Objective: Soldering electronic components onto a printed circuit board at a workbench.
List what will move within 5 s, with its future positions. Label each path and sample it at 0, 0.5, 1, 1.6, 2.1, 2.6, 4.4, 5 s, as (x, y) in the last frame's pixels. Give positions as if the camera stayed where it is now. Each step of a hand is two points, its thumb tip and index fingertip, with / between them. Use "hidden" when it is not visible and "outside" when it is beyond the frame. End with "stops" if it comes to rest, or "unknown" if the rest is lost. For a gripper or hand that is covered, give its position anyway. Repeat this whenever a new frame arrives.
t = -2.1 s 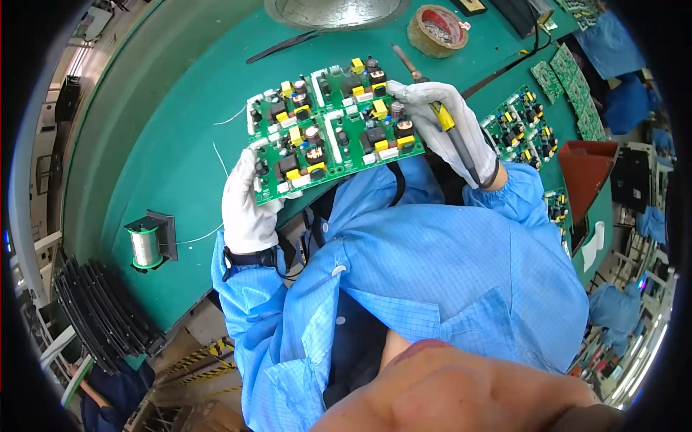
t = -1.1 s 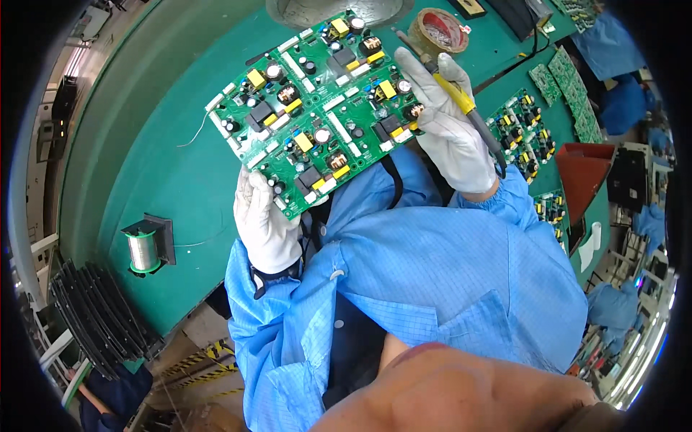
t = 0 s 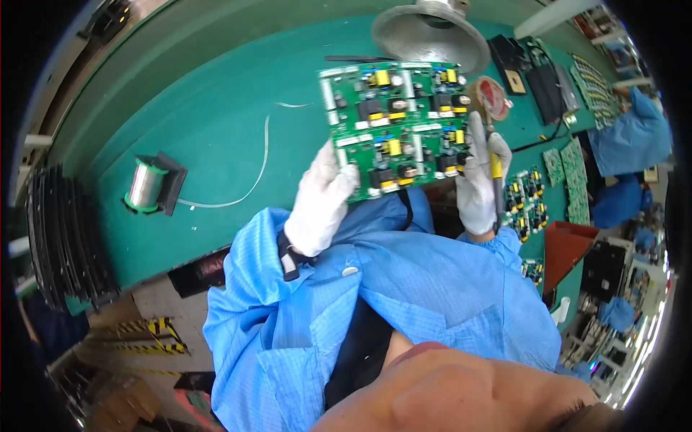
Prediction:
green circuit board panel: (398, 126) (388, 125) (409, 148) (379, 140) (376, 142) (386, 137) (383, 125) (342, 98)
yellow-handled soldering iron: (495, 165) (492, 178) (549, 164) (535, 71) stops
left hand: (354, 162)/(345, 128) (327, 173)/(334, 145) (310, 170)/(328, 138) (301, 164)/(304, 141) (300, 154)/(310, 137) (290, 131)/(288, 111) (248, 141)/(271, 135) (207, 113)/(230, 114)
right hand: (475, 160)/(491, 135) (458, 167)/(479, 148) (545, 139)/(531, 111) (529, 56)/(524, 64) (533, 76)/(519, 74) (432, 161)/(411, 121) (466, 92)/(445, 82) (379, 132)/(358, 156)

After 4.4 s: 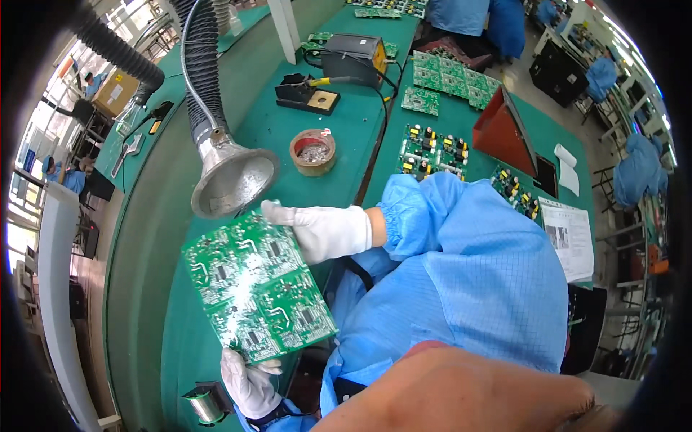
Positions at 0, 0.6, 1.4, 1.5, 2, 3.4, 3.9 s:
green circuit board panel: (256, 289) (224, 301) (170, 196) (171, 200) (178, 210) (183, 162) (183, 162)
left hand: (221, 354)/(231, 336) (189, 360)/(201, 347) (164, 219)/(166, 219) (155, 223)/(161, 217) (177, 244)/(179, 250) (218, 417)/(200, 398) (182, 207)/(186, 213)
right hand: (272, 204)/(254, 221) (261, 292)/(281, 300) (291, 297)/(284, 295) (292, 297)/(284, 295) (290, 301)/(284, 298) (292, 298)/(288, 296) (297, 295)/(289, 292)

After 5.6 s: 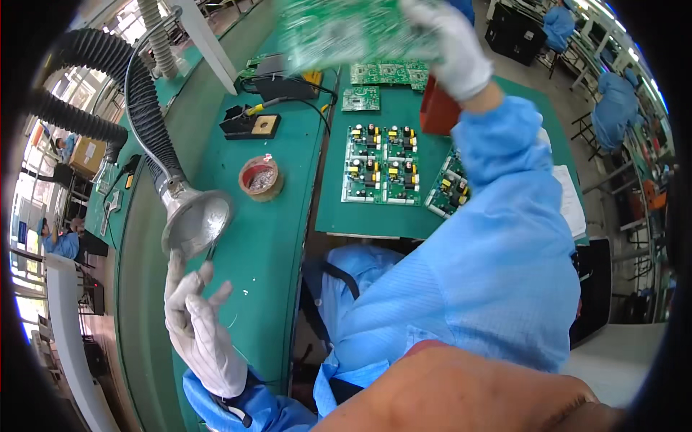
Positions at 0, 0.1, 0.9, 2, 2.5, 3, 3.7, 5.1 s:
green circuit board panel: (362, 30) (436, 19) (480, 81) hidden hidden hidden hidden hidden
green circuit board panel: (381, 164) (381, 164) (381, 164) (366, 158) (362, 166) (349, 166) (284, 258) (259, 296)
strand of solder wire: (262, 388) (262, 388) (262, 388) (262, 388) (251, 406) (251, 381) (248, 422) (240, 422)
left hand: (188, 301)/(197, 275) (194, 303)/(203, 286) (265, 330)/(264, 326) (271, 337)/(271, 331) (256, 304)/(247, 311) (224, 369)/(229, 369) (231, 365)/(235, 361) (222, 342)/(245, 346)
right hand: (396, 55)/(382, 13) outside (491, 91)/(498, 84) (379, 192)/(358, 172) (379, 183)/(372, 169) (356, 84)/(332, 80) (282, 215)/(272, 226) (279, 252)/(265, 239)

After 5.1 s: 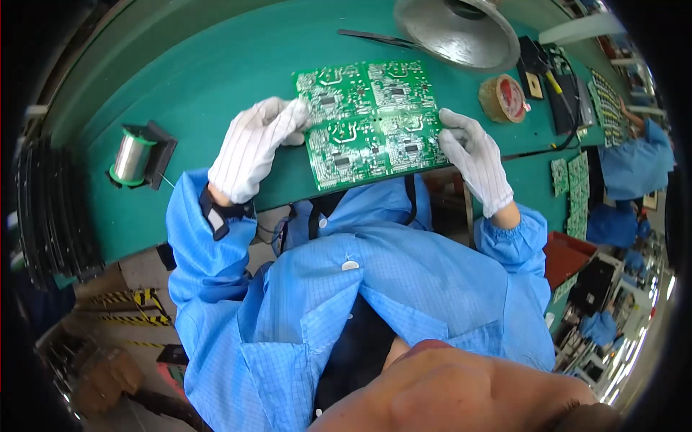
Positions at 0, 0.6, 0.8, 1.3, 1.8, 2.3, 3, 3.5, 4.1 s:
green circuit board panel: (371, 122) (399, 119) (397, 118) (397, 118) (412, 118) (418, 123) stops
yellow-handled soldering iron: (554, 83) (554, 83) (556, 83) (525, 137) (496, 108) (462, 95) (457, 102) (450, 100) (446, 102)
strand of solder wire: (171, 184) (323, 63) (324, 69) (319, 61) (351, 109) (361, 106) (367, 104) stops
left hand: (305, 102)/(297, 129) (337, 63)/(329, 54) (314, 69)/(319, 69) (319, 64)/(309, 69) (349, 101)/(350, 96) (352, 98)/(352, 93) (357, 104)/(354, 95) stops
right hand: (441, 138)/(444, 114) (571, 103)/(558, 95) (570, 93)/(557, 81) (532, 136)/(540, 118) (523, 135)/(500, 107) (423, 90)/(409, 83) (415, 95)/(406, 96) (407, 97)/(402, 91) (404, 99)/(399, 95)

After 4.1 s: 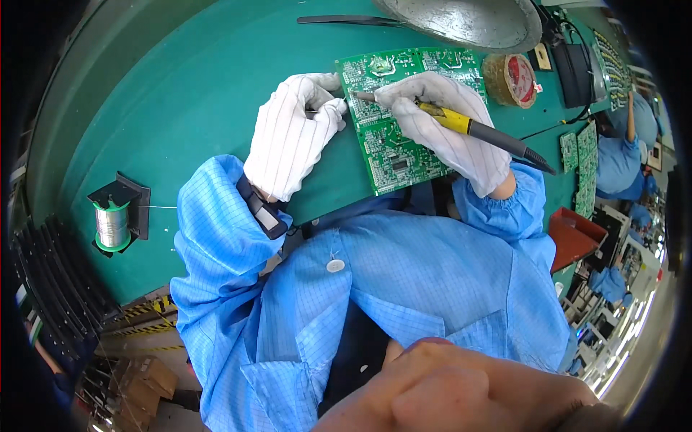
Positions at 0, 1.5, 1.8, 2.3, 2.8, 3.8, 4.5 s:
yellow-handled soldering iron: (450, 119) (533, 152) (535, 159) (562, 165) (528, 145) (535, 150) (528, 148)
strand of solder wire: (349, 99) (346, 121) (350, 115) (350, 94) (359, 83) (336, 94) (328, 117)
left hand: (339, 111)/(329, 102) (339, 120)/(334, 99) (338, 118)/(330, 116) (329, 102)/(328, 90) (341, 90)/(340, 85) (326, 90)/(316, 94) (308, 113)/(318, 109)
right hand: (394, 107)/(387, 97) (520, 120)/(497, 100) (523, 123)/(496, 105) (562, 138)/(557, 109) (502, 120)/(487, 94) (512, 119)/(496, 98) (512, 119)/(483, 94)

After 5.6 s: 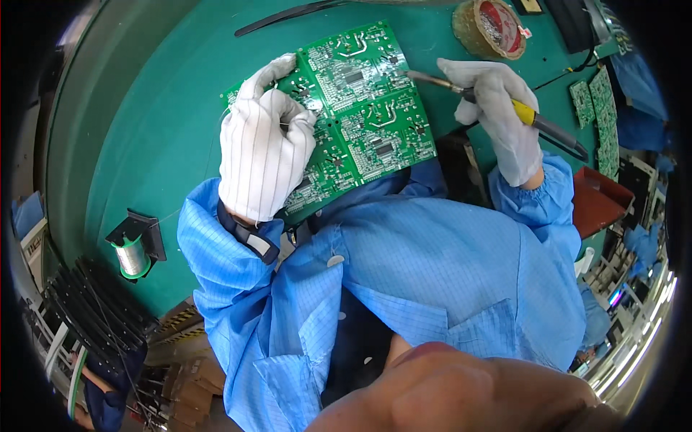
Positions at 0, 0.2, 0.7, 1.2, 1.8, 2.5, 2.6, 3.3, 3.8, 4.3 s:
green circuit board panel: (333, 119) (333, 118) (339, 117) (340, 109) (336, 114) (333, 111) (350, 124) (353, 143) (303, 106) hidden
yellow-handled soldering iron: (521, 111) (557, 123) (564, 125) (504, 91) (500, 92) (504, 116) (520, 127) (484, 192) (500, 147) (504, 105)
strand of solder wire: (318, 111) (317, 112) (336, 110) (353, 98) (340, 92) (183, 120) (156, 141) (194, 269) hidden hidden
left hand: (295, 114)/(293, 119) (293, 114)/(292, 117) (313, 113)/(305, 117) (332, 102)/(327, 104) (324, 102)/(318, 105) (224, 136)/(212, 131) (196, 171)/(186, 149) (386, 237)/(413, 172) (391, 175)/(437, 146) (410, 156)/(414, 133)
right hand: (484, 78)/(450, 72) (528, 85)/(502, 67) (539, 93)/(520, 56) (483, 53)/(446, 38) (481, 60)/(443, 42) (459, 116)/(468, 69) (464, 115)/(490, 74) (419, 178)/(444, 171) (422, 130)/(464, 98) (439, 81)/(480, 48)

